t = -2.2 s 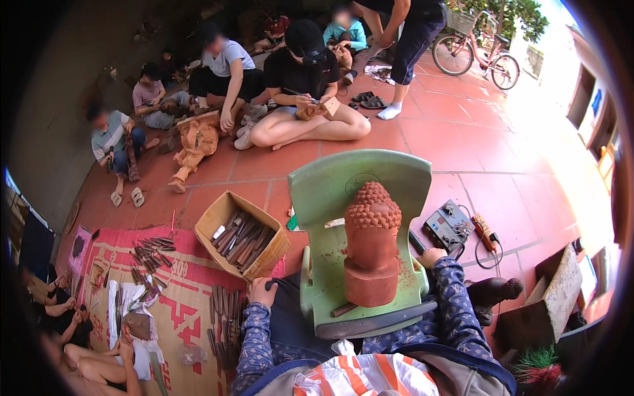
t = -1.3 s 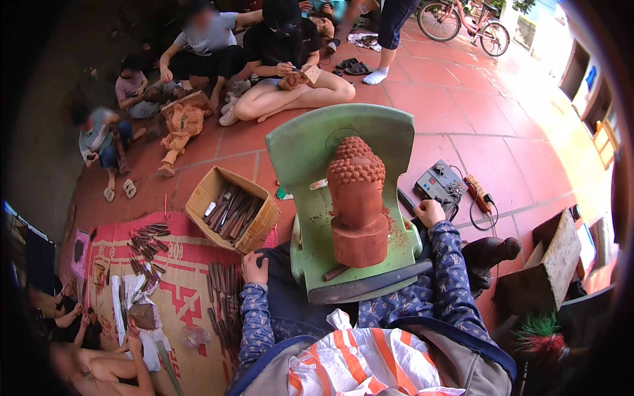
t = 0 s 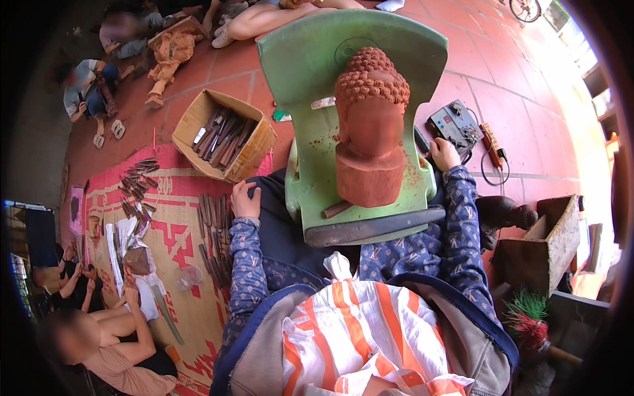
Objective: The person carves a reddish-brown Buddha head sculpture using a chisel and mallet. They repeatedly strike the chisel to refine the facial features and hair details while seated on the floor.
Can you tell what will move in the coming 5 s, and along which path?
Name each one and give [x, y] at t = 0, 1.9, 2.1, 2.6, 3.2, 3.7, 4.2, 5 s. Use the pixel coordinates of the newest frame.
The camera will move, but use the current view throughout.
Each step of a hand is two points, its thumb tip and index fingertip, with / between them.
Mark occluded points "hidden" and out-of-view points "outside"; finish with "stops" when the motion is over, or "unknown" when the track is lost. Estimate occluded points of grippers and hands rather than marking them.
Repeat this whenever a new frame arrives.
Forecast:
left hand: [257, 189]/[253, 184] [233, 303]/[231, 304] [230, 292]/[227, 292] [232, 301]/[231, 303] [237, 300]/[235, 300] [231, 305]/[230, 304] [240, 285]/[235, 286] [236, 239]/[232, 234]
right hand: [431, 141]/[432, 147] [440, 138]/[441, 136] stops

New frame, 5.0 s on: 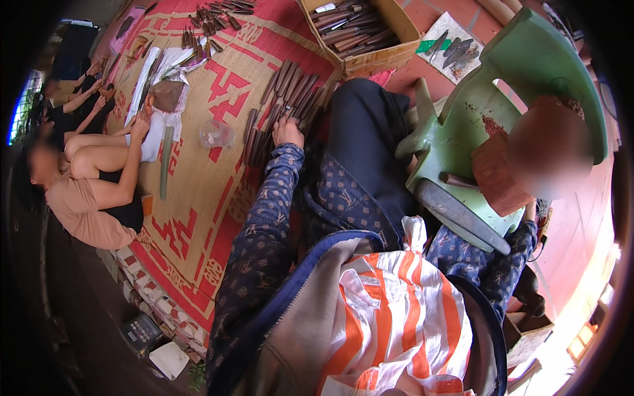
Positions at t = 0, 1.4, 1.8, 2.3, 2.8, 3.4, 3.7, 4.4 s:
dark wooden mallet club: [463, 216] [463, 216] [463, 216] [463, 216] [459, 216] [537, 314] [533, 309] [528, 312]
wooden-handled chisel: hidden [316, 84] [369, 63] [415, 81] hidden [543, 228] [533, 249] [537, 262]
left hand: [296, 129]/[295, 122] [324, 113]/[322, 106] [405, 110]/[390, 78] [430, 94]/[432, 83] unknown
right hand: [521, 191]/[522, 187] [543, 202]/[538, 199] [528, 217]/[524, 215] [465, 233]/[489, 211] [459, 233]/[473, 212] [511, 272]/[524, 277] [541, 261]/[540, 275] [530, 268]/[529, 280]

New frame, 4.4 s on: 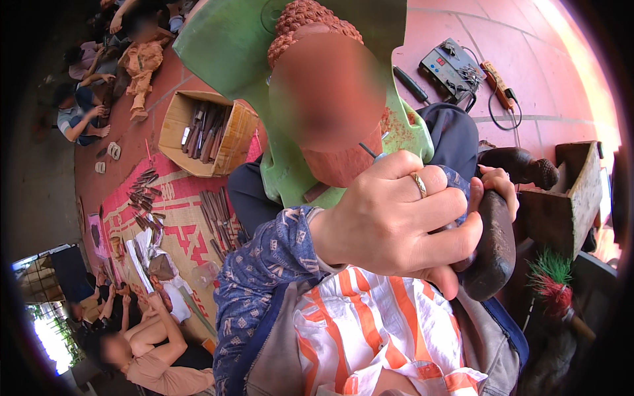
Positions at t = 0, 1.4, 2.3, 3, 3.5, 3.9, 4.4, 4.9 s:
dark wooden mallet club: [492, 238] [482, 233] [485, 257] [501, 232] [515, 252] [484, 272] [479, 245] [480, 241]
wooden-handled chisel: [411, 203] [381, 148] [359, 152] [368, 148] [371, 166] [380, 183] [376, 156] [378, 147]
left hand: [465, 281]/[467, 227] [464, 245]/[423, 202] [424, 253]/[402, 210] [440, 180]/[418, 178] [438, 211]/[411, 197] [459, 303]/[427, 241] [462, 260]/[432, 209] [466, 233]/[428, 201]
right hand: [472, 174]/[487, 183] [453, 182]/[470, 185] [480, 175]/[498, 187] [513, 154]/[524, 173] [503, 167]/[515, 185] [487, 186]/[498, 202] [471, 177]/[485, 189] [469, 175]/[483, 187]

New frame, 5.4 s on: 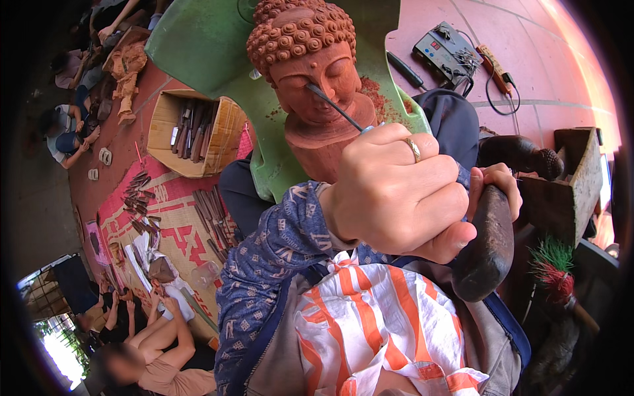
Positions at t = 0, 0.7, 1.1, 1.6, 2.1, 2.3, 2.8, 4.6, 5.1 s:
dark wooden mallet club: [487, 238] [489, 235] [496, 248] [495, 261] [500, 254] [487, 248] [493, 242] [460, 252] [459, 252]
wooden-handled chisel: [377, 142] [380, 143] [368, 171] [368, 158] [374, 163] [382, 165] [270, 337] [301, 186] [308, 184]
left hand: [480, 229]/[429, 201] [477, 217]/[429, 197] [455, 249]/[413, 208] [458, 246]/[427, 203] [452, 218]/[423, 191] [448, 208]/[417, 191] outside/[299, 323] [311, 128]/[311, 119] [313, 127]/[315, 114]
right hand: [471, 165]/[485, 176] [468, 163]/[483, 173] [473, 167]/[489, 178] [498, 159]/[515, 178] [503, 153]/[521, 171] [499, 155]/[517, 174] [467, 176]/[484, 186] [418, 199]/[437, 202] unknown

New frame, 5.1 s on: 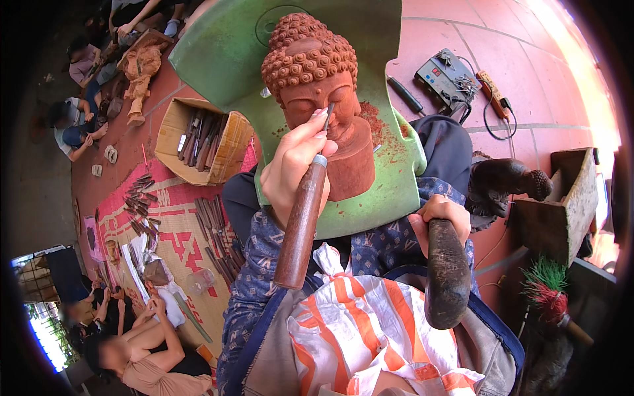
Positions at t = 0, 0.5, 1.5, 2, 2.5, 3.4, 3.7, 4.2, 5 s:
dark wooden mallet club: [447, 267] [446, 267] [432, 304] [435, 290] [481, 198] [442, 157] stops
wooden-handled chisel: [308, 196] [310, 195] [314, 169] [311, 169] [232, 219] [298, 217] [294, 222] [301, 213] [312, 195]
left hand: [316, 145]/[318, 134] [315, 143]/[320, 132] [319, 138]/[325, 120] [325, 132]/[326, 121] [271, 170]/[253, 170] [328, 164]/[310, 159] [323, 173]/[307, 168] [330, 161]/[311, 157] [314, 143]/[319, 134]

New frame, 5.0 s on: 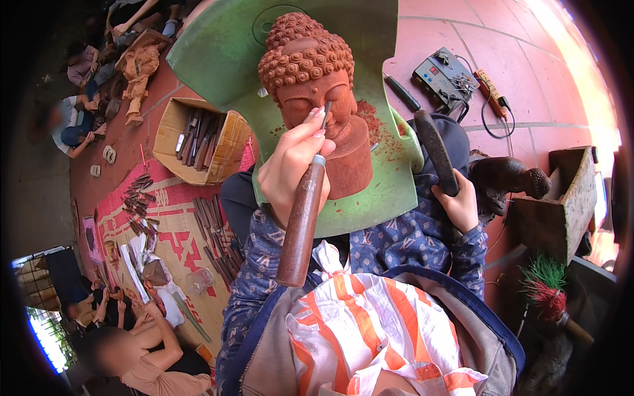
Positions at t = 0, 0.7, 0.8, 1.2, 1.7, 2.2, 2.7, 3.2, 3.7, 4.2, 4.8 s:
dark wooden mallet club: [437, 154] [436, 155] [437, 155] [437, 154] [421, 244] [426, 301] [438, 270] [458, 207] [455, 155] [438, 147] [455, 131]
wooden-handled chisel: [309, 194] [309, 193] [309, 192] [307, 191] [306, 184] [303, 173] [301, 173] [240, 205] [166, 221] [211, 261] [243, 284]
left hand: [312, 142]/[316, 133] [317, 140]/[316, 133] [329, 139]/[316, 136] [312, 141]/[316, 132] [313, 137]/[318, 127] [313, 138]/[317, 120] [313, 137]/[316, 121] [287, 174]/[275, 167] [185, 212]/[184, 211] [235, 273]/[232, 273] [254, 295]/[251, 296]
right hand: [435, 187]/[442, 177] [435, 187]/[442, 177] [435, 187]/[442, 177] [435, 187]/[441, 177] [458, 199]/[471, 194] [518, 225]/[544, 223] [516, 210]/[539, 208] [482, 205]/[490, 191] [442, 189]/[448, 190] [434, 181]/[440, 182] [453, 163]/[460, 171]

